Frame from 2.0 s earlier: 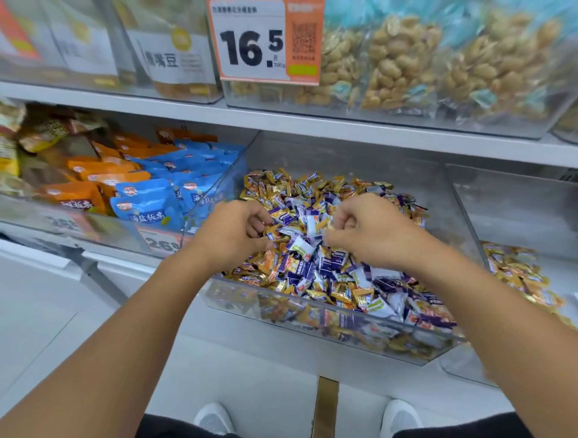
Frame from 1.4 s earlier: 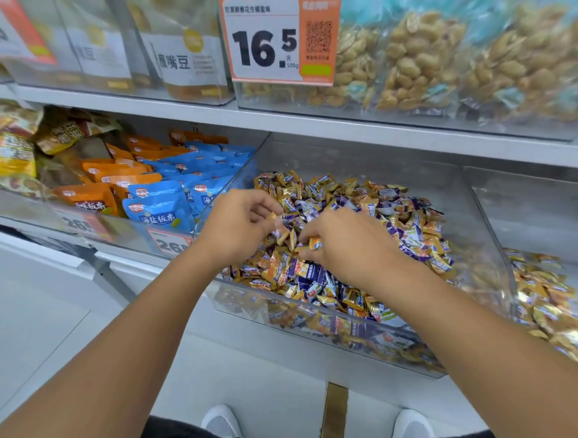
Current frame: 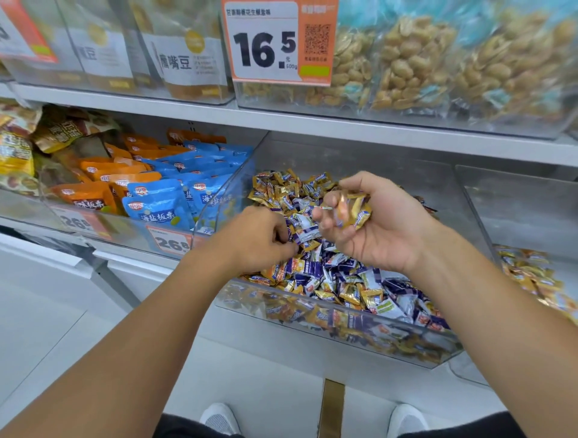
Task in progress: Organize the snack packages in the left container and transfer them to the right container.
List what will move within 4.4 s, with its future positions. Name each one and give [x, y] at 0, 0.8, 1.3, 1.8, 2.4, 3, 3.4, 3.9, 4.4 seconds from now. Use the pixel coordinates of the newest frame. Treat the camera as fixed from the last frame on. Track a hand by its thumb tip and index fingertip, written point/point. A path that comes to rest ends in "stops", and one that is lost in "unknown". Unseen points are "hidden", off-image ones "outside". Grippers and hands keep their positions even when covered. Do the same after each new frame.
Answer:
bunch of gold-orange snack packets: [352, 210] [347, 228] [343, 238] [548, 245] outside hidden hidden hidden hidden
bunch of gold-orange snack packets: hidden [266, 214] [278, 219] [431, 226] [562, 248] hidden hidden hidden hidden
bunch of gold-orange snack packets: hidden hidden hidden hidden hidden hidden hidden [303, 195] [318, 196]
left hand: [293, 241]/[284, 244] [266, 205]/[272, 215] [282, 210]/[292, 222] [449, 218]/[457, 231] outside/[561, 245] [307, 220]/[292, 186] [287, 225]/[263, 192] [284, 212]/[289, 205] [271, 202]/[282, 199]
right hand: [332, 191]/[335, 205] [318, 235]/[291, 237] [315, 254]/[347, 261] [510, 235]/[494, 254] outside [395, 246]/[375, 230] [286, 196]/[277, 176] [302, 200]/[297, 198] [326, 183]/[325, 192]

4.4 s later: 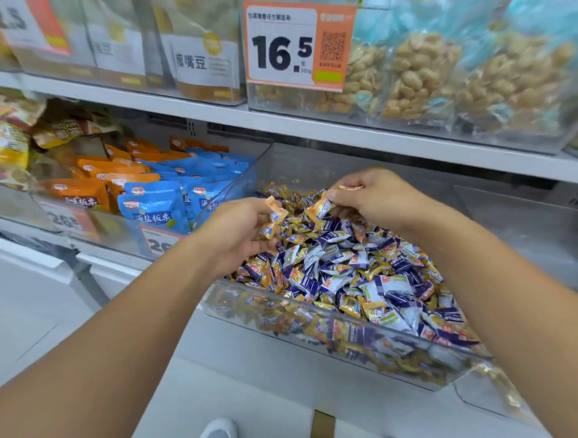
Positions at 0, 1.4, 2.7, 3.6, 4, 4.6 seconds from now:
bunch of gold-orange snack packets: [320, 208] [317, 220] hidden hidden [346, 211] outside
bunch of gold-orange snack packets: [274, 217] hidden [269, 204] [278, 220] [309, 187] hidden
left hand: [271, 211]/[283, 209] [269, 190]/[264, 222] [273, 206]/[266, 203] [281, 223]/[283, 229] [304, 196]/[310, 219] outside/[561, 295]
right hand: [329, 195]/[327, 204] [296, 201]/[314, 209] [299, 227]/[301, 223] [316, 229]/[319, 232] [319, 201]/[331, 218] outside

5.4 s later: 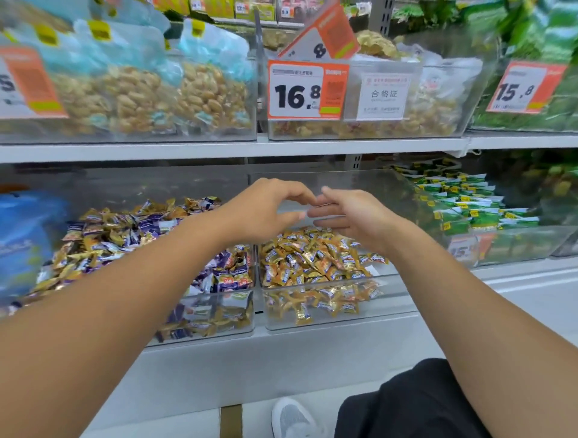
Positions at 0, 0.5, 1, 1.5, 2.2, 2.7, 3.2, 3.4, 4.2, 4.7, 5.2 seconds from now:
bunch of gold-orange snack packets: hidden hidden hidden hidden [163, 220] [175, 215] [174, 224] [173, 228] [171, 242] [178, 215] [321, 210]
bunch of gold-orange snack packets: hidden hidden hidden hidden [83, 242] [79, 268] [75, 295] [84, 287] [117, 261] [117, 225] [268, 198]
left hand: [306, 213]/[317, 202] [95, 262]/[69, 240] [83, 265]/[62, 253] [95, 260]/[91, 246] [88, 244]/[91, 226] [99, 232]/[93, 246] [86, 305]/[71, 292] [84, 259]/[79, 258] [137, 273]/[145, 251] [114, 219]/[113, 221] [279, 206]/[284, 200]
right hand: [320, 190]/[309, 206] [133, 216]/[127, 201] [36, 231]/[92, 238] [75, 224]/[97, 246] [182, 219]/[153, 208] [134, 196]/[135, 220] [160, 244]/[164, 248] [140, 233]/[170, 236] [149, 266]/[175, 257] [172, 216]/[165, 229] [310, 197]/[297, 203]

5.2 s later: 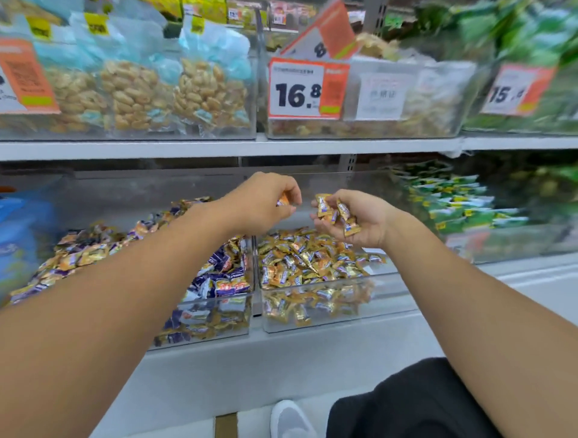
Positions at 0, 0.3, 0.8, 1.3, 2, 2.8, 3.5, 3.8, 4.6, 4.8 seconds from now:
bunch of gold-orange snack packets: [336, 213] [331, 224] hidden hidden hidden hidden hidden hidden hidden hidden
bunch of gold-orange snack packets: [284, 200] [308, 219] hidden hidden hidden hidden hidden hidden hidden hidden
bunch of gold-orange snack packets: hidden hidden hidden hidden hidden hidden [183, 210] [176, 217] [158, 233] [166, 215]
left hand: [295, 208]/[300, 202] [301, 208]/[313, 186] [157, 290]/[165, 267] [100, 312]/[120, 276] [134, 298]/[136, 281] [105, 213]/[107, 213] [99, 206]/[108, 212] [116, 230]/[132, 230] [119, 231]/[123, 238] [115, 227]/[114, 228]
right hand: [325, 201]/[312, 207] [353, 174]/[317, 205] [192, 257]/[179, 251] [183, 249]/[192, 255] [150, 213]/[167, 223] [183, 215]/[188, 218] [166, 194]/[187, 216] [165, 237]/[171, 234] [162, 238]/[179, 237] [161, 218]/[161, 225]

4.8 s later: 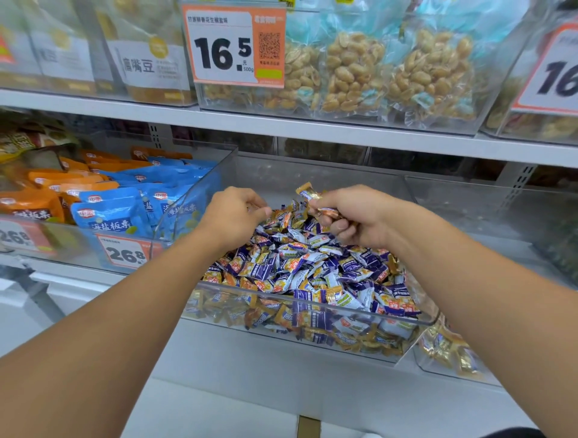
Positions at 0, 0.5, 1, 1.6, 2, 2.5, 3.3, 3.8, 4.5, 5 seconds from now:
bunch of gold-orange snack packets: [318, 203] [325, 210] [324, 202] [337, 196] [336, 205] hidden hidden hidden [314, 200] [497, 242]
bunch of gold-orange snack packets: hidden hidden [248, 226] [261, 209] [257, 206] hidden hidden hidden [282, 205] [428, 189]
left hand: [269, 206]/[265, 206] [289, 219]/[283, 226] [264, 198]/[265, 207] [268, 181]/[266, 208] [262, 187]/[264, 195] [300, 221]/[297, 212] [258, 195]/[271, 197] [284, 205]/[274, 205] [296, 210]/[285, 220] [455, 202]/[433, 220]
right hand: [312, 206]/[311, 213] [327, 209]/[329, 213] [324, 208]/[324, 204] [333, 203]/[331, 197] [322, 178]/[327, 187] [310, 218]/[317, 214] [293, 202]/[306, 198] [302, 207]/[300, 192] [315, 205]/[321, 209] [479, 238]/[473, 242]

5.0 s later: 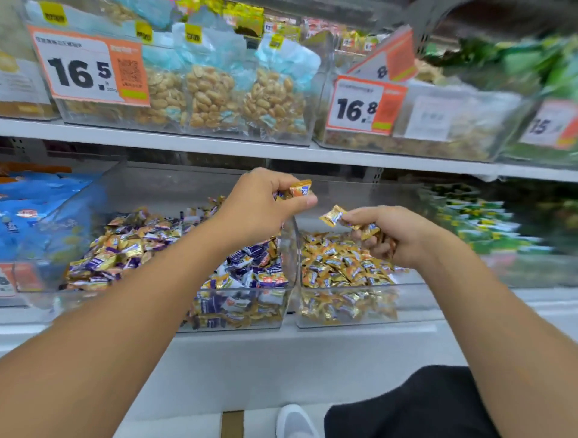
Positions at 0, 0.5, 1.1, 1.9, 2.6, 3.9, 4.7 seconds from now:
bunch of gold-orange snack packets: [354, 225] [418, 246] [400, 234] hidden hidden hidden hidden
bunch of gold-orange snack packets: [296, 189] [352, 221] hidden hidden hidden hidden hidden
handful of purple and gold snack packets: hidden hidden hidden hidden [235, 216] [230, 225] [190, 209]
left hand: [315, 197]/[302, 212] [363, 197]/[365, 229] [372, 211]/[365, 225] [206, 234]/[198, 219] [226, 229]/[213, 206] [209, 215]/[196, 215] [168, 216]/[149, 210]
right hand: [343, 223]/[340, 226] [413, 211]/[387, 234] [439, 196]/[390, 222] [256, 195]/[260, 205] [224, 180]/[223, 202] [248, 217]/[272, 221] [191, 175]/[187, 212]

